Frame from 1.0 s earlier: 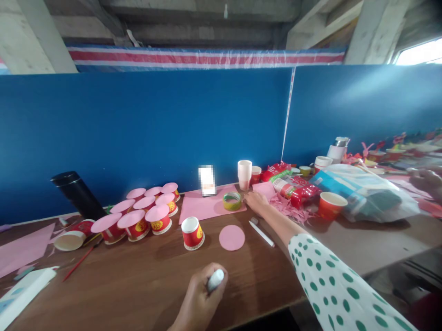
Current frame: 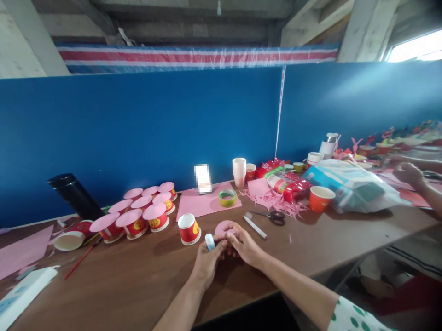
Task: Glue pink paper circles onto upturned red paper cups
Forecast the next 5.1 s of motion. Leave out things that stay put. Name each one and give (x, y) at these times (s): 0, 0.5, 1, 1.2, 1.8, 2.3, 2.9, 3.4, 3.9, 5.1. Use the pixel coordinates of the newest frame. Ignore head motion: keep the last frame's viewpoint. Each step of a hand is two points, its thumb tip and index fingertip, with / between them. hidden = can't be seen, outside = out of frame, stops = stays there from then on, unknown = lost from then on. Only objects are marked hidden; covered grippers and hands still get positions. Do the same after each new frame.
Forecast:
white and blue glue tube: (210, 243) (206, 245) (198, 243) (198, 243) (202, 243) stops
white craft knife: (255, 227) (252, 227) (239, 243) (238, 245) (238, 248) (238, 247) (238, 246) (231, 242) (228, 243) (253, 206)
left hand: (227, 241)/(229, 238) (223, 242)/(222, 233) (212, 236)/(211, 232) (212, 236)/(212, 233) (218, 240)/(217, 239) (219, 240)/(218, 238) (218, 237)/(219, 234) stops
right hand: (226, 232)/(224, 233) (255, 230)/(257, 228) (248, 245)/(247, 247) (245, 249)/(245, 251) (245, 250)/(243, 249) (242, 248)/(240, 249) (243, 247)/(240, 246) (235, 244)/(237, 245) (232, 243)/(234, 246) (251, 213)/(253, 209)

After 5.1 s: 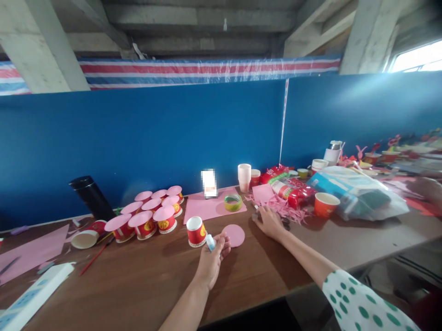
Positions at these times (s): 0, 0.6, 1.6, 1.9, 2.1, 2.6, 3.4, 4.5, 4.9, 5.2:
white and blue glue tube: (211, 243) (211, 243) (216, 244) (219, 245) (224, 235) (251, 220) (244, 228) (238, 229) (241, 226) (236, 234)
left hand: (224, 238)/(225, 235) (224, 238)/(225, 236) (225, 246)/(216, 229) (229, 247)/(219, 229) (235, 247)/(226, 230) (231, 259)/(234, 250) (233, 263)/(237, 247) (230, 239)/(239, 236) (222, 253)/(229, 248) (223, 254)/(229, 249)
right hand: (256, 217)/(258, 213) (261, 211)/(261, 207) (217, 255)/(215, 245) (220, 248)/(218, 248) (225, 237)/(221, 237) (250, 216)/(253, 217) (246, 220)/(239, 221) (246, 225)/(238, 221) (239, 227)/(237, 226) (236, 236)/(232, 233)

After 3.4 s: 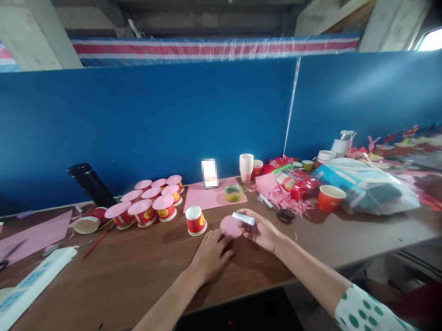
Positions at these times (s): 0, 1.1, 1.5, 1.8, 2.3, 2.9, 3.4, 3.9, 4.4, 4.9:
white and blue glue tube: (244, 219) (237, 220) (241, 217) (236, 224) (234, 226) (231, 225) (230, 224) (232, 220) (231, 222) (237, 218)
pink paper circle: (232, 226) (232, 226) (228, 226) (226, 227) stops
left hand: (232, 252)/(236, 238) (229, 230)/(238, 227) (220, 243)/(228, 238) stops
right hand: (246, 211)/(239, 212) (246, 217)/(237, 213) (239, 218)/(237, 217) (235, 227)/(231, 224) (234, 229)/(232, 226) (229, 230)/(228, 227) (227, 229)/(232, 229) (230, 222)/(230, 223) (228, 228)/(229, 225) (234, 219)/(236, 223)

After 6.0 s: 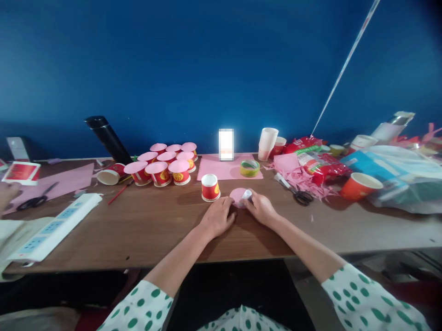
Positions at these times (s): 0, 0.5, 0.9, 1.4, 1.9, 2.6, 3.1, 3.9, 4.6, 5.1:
white and blue glue tube: (247, 195) (243, 198) (250, 194) (254, 189) (260, 204) (264, 169) (252, 183) (250, 185) (252, 183) (252, 182)
upturned red paper cup: (211, 188) (211, 188) (211, 188) (211, 188) (211, 188) (223, 183) (230, 191) stops
pink paper circle: (239, 197) (239, 196) (239, 197) (241, 197) (249, 197) (273, 189) stops
left hand: (234, 213)/(236, 202) (234, 212)/(235, 199) (234, 213)/(235, 199) (235, 213)/(239, 207) (235, 213)/(242, 206) (227, 188)/(217, 176) (237, 197)/(229, 182) stops
right hand: (242, 199)/(243, 196) (239, 202)/(239, 197) (246, 197)/(247, 198) (252, 191)/(250, 187) (263, 206)/(254, 195) (265, 167)/(260, 169) (250, 184)/(247, 182) (247, 186)/(246, 185) (249, 184)/(248, 182) (250, 183)/(249, 183)

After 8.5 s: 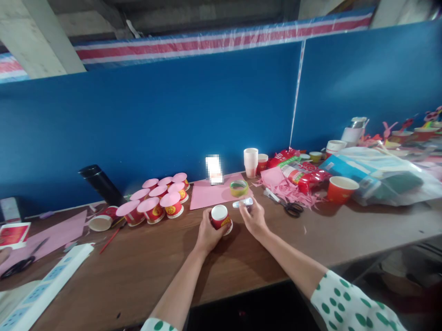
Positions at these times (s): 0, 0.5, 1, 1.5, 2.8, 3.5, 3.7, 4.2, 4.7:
white and blue glue tube: (242, 203) (242, 202) (241, 209) (236, 215) (238, 217) (235, 221) (237, 221) (234, 226) (237, 217)
right hand: (242, 203)/(240, 203) (242, 204)/(240, 202) (237, 211)/(236, 208) (231, 218)/(231, 215) (232, 219)/(232, 217) (230, 222)/(230, 219) (231, 222)/(232, 222) (228, 226)/(229, 225) (232, 219)/(232, 217)

